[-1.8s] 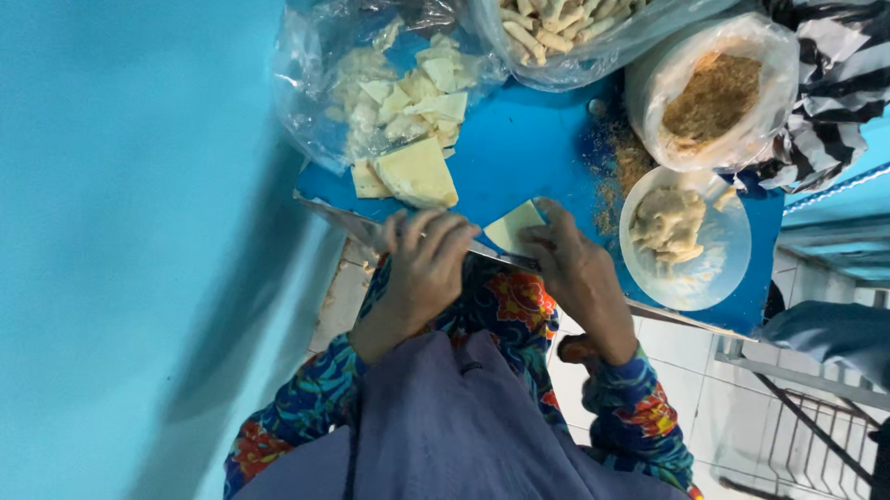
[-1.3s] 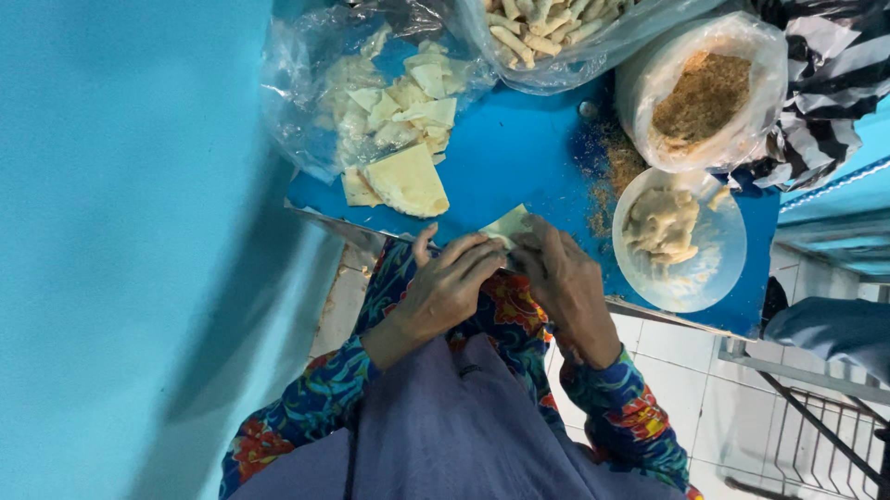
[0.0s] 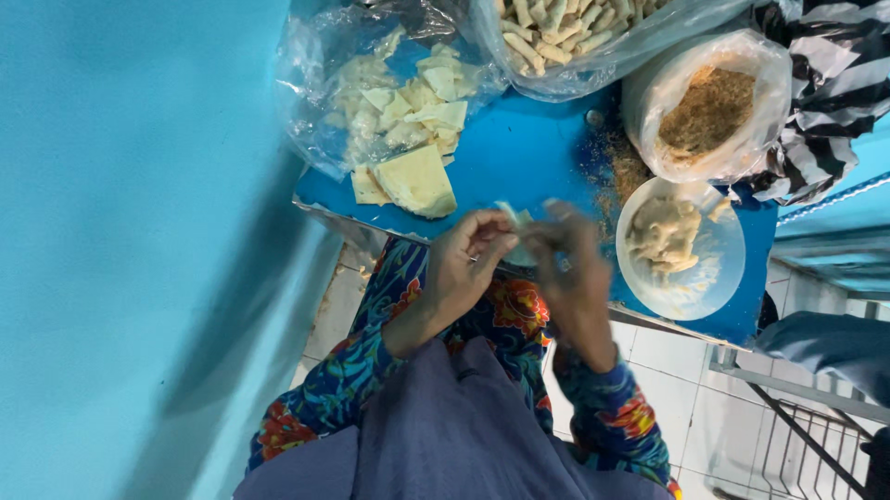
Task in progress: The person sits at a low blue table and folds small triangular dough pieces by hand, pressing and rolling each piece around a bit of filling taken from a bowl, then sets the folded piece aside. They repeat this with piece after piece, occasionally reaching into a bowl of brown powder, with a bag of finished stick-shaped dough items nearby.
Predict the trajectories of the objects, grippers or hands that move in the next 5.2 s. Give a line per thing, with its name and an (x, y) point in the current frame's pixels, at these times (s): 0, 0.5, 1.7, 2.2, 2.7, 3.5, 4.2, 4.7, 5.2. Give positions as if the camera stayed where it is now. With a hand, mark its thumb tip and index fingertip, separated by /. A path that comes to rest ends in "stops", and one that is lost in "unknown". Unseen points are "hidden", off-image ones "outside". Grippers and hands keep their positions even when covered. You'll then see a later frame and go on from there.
thin triangular dough wrapper: hidden hidden (520, 258) (525, 259) (596, 202) (502, 167) stops
thin triangular dough wrapper: (515, 219) (523, 224) (523, 228) (522, 234) (472, 160) (441, 133) stops
left hand: (508, 240)/(505, 222) (518, 237)/(515, 223) (520, 248)/(515, 227) (515, 247)/(512, 226) (459, 163)/(462, 151) (506, 272)/(507, 248) (507, 277)/(507, 257) stops
right hand: (538, 244)/(558, 211) (521, 261)/(553, 222) (532, 258)/(556, 221) (539, 256)/(558, 222) (606, 205)/(649, 166) (615, 304)/(633, 247) (537, 264)/(524, 221) (551, 257)/(535, 222) (702, 118)/(715, 100)

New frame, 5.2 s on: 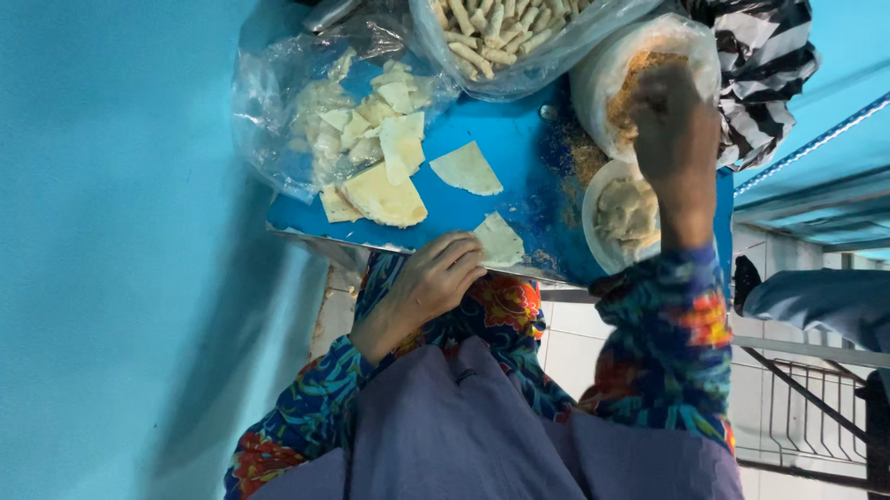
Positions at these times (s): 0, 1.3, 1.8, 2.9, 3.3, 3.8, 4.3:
left hand: (483, 272)/(481, 256) (475, 251)/(469, 250) (479, 263)/(487, 247) (479, 253)/(484, 240) (479, 229)/(475, 232) (472, 244)/(474, 236) (493, 248)/(478, 204)
right hand: (639, 98)/(647, 80) (521, 248)/(532, 227) (523, 240)/(532, 210) (503, 251)/(504, 222) (501, 232)/(505, 193) (510, 245)/(509, 219) (511, 249)/(505, 203)

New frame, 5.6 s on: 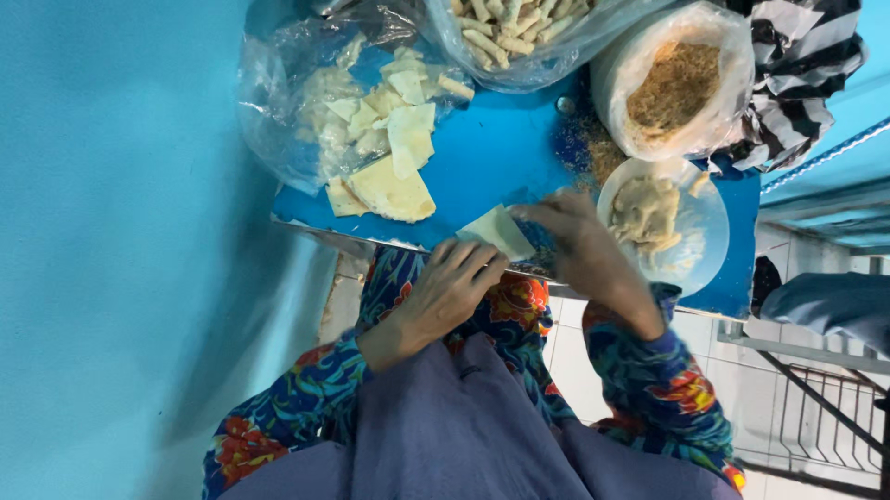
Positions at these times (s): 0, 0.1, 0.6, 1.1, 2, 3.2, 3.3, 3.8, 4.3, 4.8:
thin triangular dough wrapper: (498, 233) (499, 236) (503, 234) (504, 236) (492, 234) (497, 219) (499, 215) (499, 216) (499, 218) (501, 229)
left hand: (494, 277)/(504, 257) (496, 278)/(501, 255) (495, 272)/(494, 252) (486, 265)/(482, 247) (476, 245)/(466, 238) (482, 240)/(498, 221) (482, 237)/(498, 217) (486, 232)/(494, 224) (481, 242)/(487, 232) (482, 264)/(480, 239)
right hand: (560, 237)/(518, 209) (528, 244)/(495, 210) (585, 195)/(564, 186) (635, 66)/(658, 41) (515, 255)/(497, 238) (508, 236)/(508, 216) (504, 237)/(501, 209) (506, 230)/(513, 198) (516, 239)/(511, 213) (513, 259)/(519, 226)

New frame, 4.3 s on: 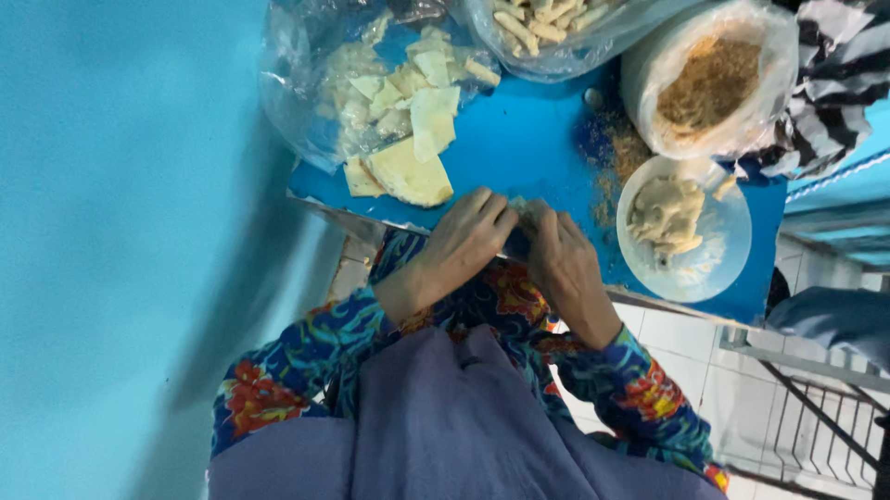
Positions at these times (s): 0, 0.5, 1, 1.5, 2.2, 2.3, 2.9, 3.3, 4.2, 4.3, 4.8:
thin triangular dough wrapper: (434, 121) (434, 121) (434, 121) (426, 117) (531, 192) (547, 188) (522, 230) (522, 231) (518, 235) (516, 235) (512, 223)
left hand: (497, 232)/(504, 222) (496, 255)/(496, 229) (423, 203)/(418, 162) (405, 195)/(404, 159) (519, 197)/(510, 186) (526, 198)/(517, 186) (505, 246)/(509, 237) (507, 244)/(508, 235) (501, 252)/(504, 242) (500, 253)/(503, 242) (501, 243)/(504, 233)
right hand: (534, 231)/(532, 204) (528, 252)/(538, 218) (532, 219)/(529, 163) (427, 156)/(439, 92) (555, 185)/(560, 136) (578, 191)/(592, 141) (671, 303)/(674, 259) (651, 305)/(655, 259) (529, 249)/(519, 201) (538, 234)/(525, 192) (539, 238)/(533, 209)

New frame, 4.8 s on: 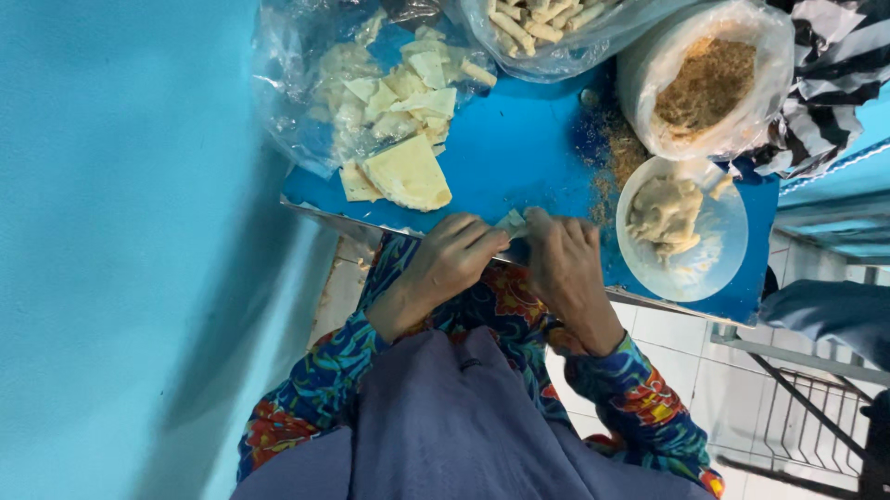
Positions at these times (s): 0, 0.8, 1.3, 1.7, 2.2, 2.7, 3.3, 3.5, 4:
thin triangular dough wrapper: (510, 225) (518, 238) (521, 240) (520, 241) (519, 241) (513, 236) (509, 237) (508, 237) (510, 230)
left hand: (500, 246)/(503, 237) (499, 261)/(500, 248) (496, 258)/(502, 245) (496, 261)/(499, 250) (492, 262)/(491, 250) (494, 258)/(492, 247) (487, 263)/(498, 246) (484, 269)/(497, 255) (491, 257)/(501, 246)
right hand: (539, 241)/(533, 213) (525, 254)/(519, 206) (699, 144)/(696, 117) (681, 48)/(718, 2) (594, 176)/(622, 158) (531, 273)/(536, 243) (538, 266)/(528, 244) (529, 262)/(526, 238) (523, 254)/(526, 213)

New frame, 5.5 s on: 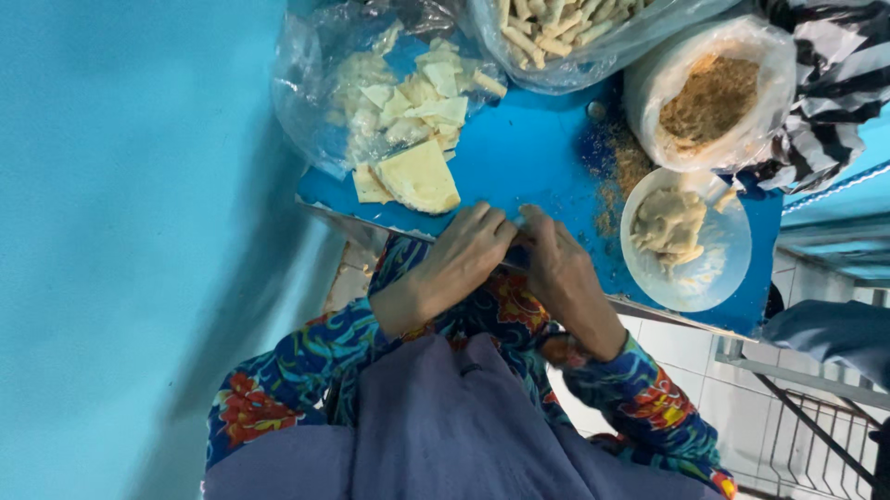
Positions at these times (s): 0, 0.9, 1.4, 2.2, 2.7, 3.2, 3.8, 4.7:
thick wedge-shaped stack of dough wrappers: (417, 178) (432, 178) (432, 185) (439, 179) (439, 177) (440, 177) (445, 186) (528, 233)
left hand: (495, 244)/(501, 233) (423, 198)/(412, 155) (430, 199)/(410, 151) (442, 174)/(415, 141) (444, 170)/(415, 142) (447, 172)/(416, 145) (451, 195)/(422, 158) (471, 243)/(469, 178)
right hand: (531, 249)/(527, 208) (530, 167)/(549, 115) (566, 254)/(581, 213) (781, 309)/(820, 304) (779, 300)/(816, 295) (770, 301)/(806, 293) (775, 297)/(818, 292) (542, 256)/(588, 196)

